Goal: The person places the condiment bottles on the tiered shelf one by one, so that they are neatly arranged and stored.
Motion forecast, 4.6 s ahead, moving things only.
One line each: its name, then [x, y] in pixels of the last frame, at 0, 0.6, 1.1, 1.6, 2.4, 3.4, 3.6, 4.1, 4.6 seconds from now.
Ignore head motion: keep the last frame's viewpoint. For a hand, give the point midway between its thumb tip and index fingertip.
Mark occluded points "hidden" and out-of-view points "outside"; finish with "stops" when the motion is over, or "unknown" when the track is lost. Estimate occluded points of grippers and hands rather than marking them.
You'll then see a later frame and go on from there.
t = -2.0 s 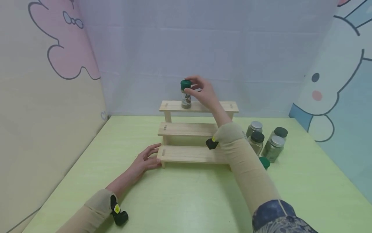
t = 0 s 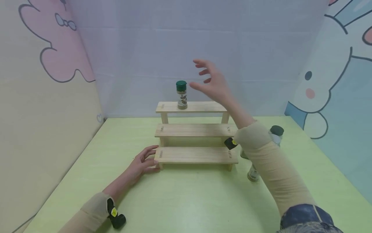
green-capped spice bottle with white label: [253, 174] [253, 174] [253, 174] [253, 174] [257, 168] [255, 169] [254, 170] [254, 156] [256, 134]
right hand: [191, 72] [222, 88] [245, 116] [253, 146] [256, 162] [255, 165] [254, 165] [255, 151] [256, 131]

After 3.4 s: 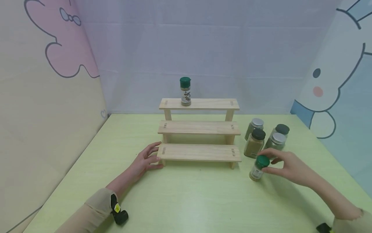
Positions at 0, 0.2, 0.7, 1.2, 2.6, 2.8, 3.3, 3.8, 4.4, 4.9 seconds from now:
green-capped spice bottle with white label: [259, 168] [257, 168] [258, 154] [261, 132] [226, 92] [221, 88] [214, 90] [212, 92] stops
right hand: [259, 163] [258, 163] [259, 149] [260, 129] [225, 83] [221, 80] [214, 81] [211, 82] stops

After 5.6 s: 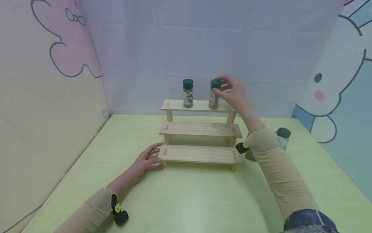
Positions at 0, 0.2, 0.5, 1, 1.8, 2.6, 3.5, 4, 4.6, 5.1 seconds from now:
black-lidded jar of brown powder: [250, 155] [250, 155] [250, 155] [250, 155] [250, 155] [250, 155] [256, 146] [256, 147] [257, 145] [259, 135]
right hand: [213, 85] [213, 84] [217, 83] [232, 89] [251, 111] [258, 131] [257, 138] [257, 139] [258, 135] [261, 122]

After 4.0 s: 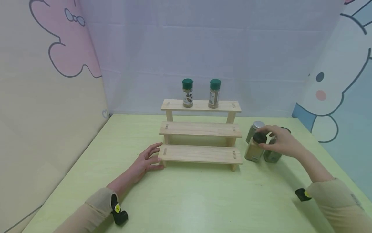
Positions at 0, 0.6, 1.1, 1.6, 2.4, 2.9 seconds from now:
black-lidded jar of brown powder: [256, 147] [256, 146] [257, 135] [244, 127] [209, 119] [195, 118]
right hand: [257, 139] [259, 134] [261, 122] [248, 113] [210, 108] [194, 107]

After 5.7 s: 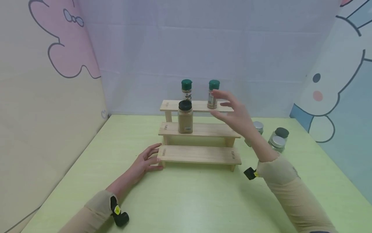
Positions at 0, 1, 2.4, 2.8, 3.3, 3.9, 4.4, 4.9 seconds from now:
silver-lidded jar of green herbs: [277, 144] [277, 144] [277, 144] [273, 149] [271, 150] [270, 136] [259, 136] [247, 139]
right hand: [211, 102] [267, 117] [277, 142] [276, 143] [271, 142] [271, 127] [262, 128] [248, 130]

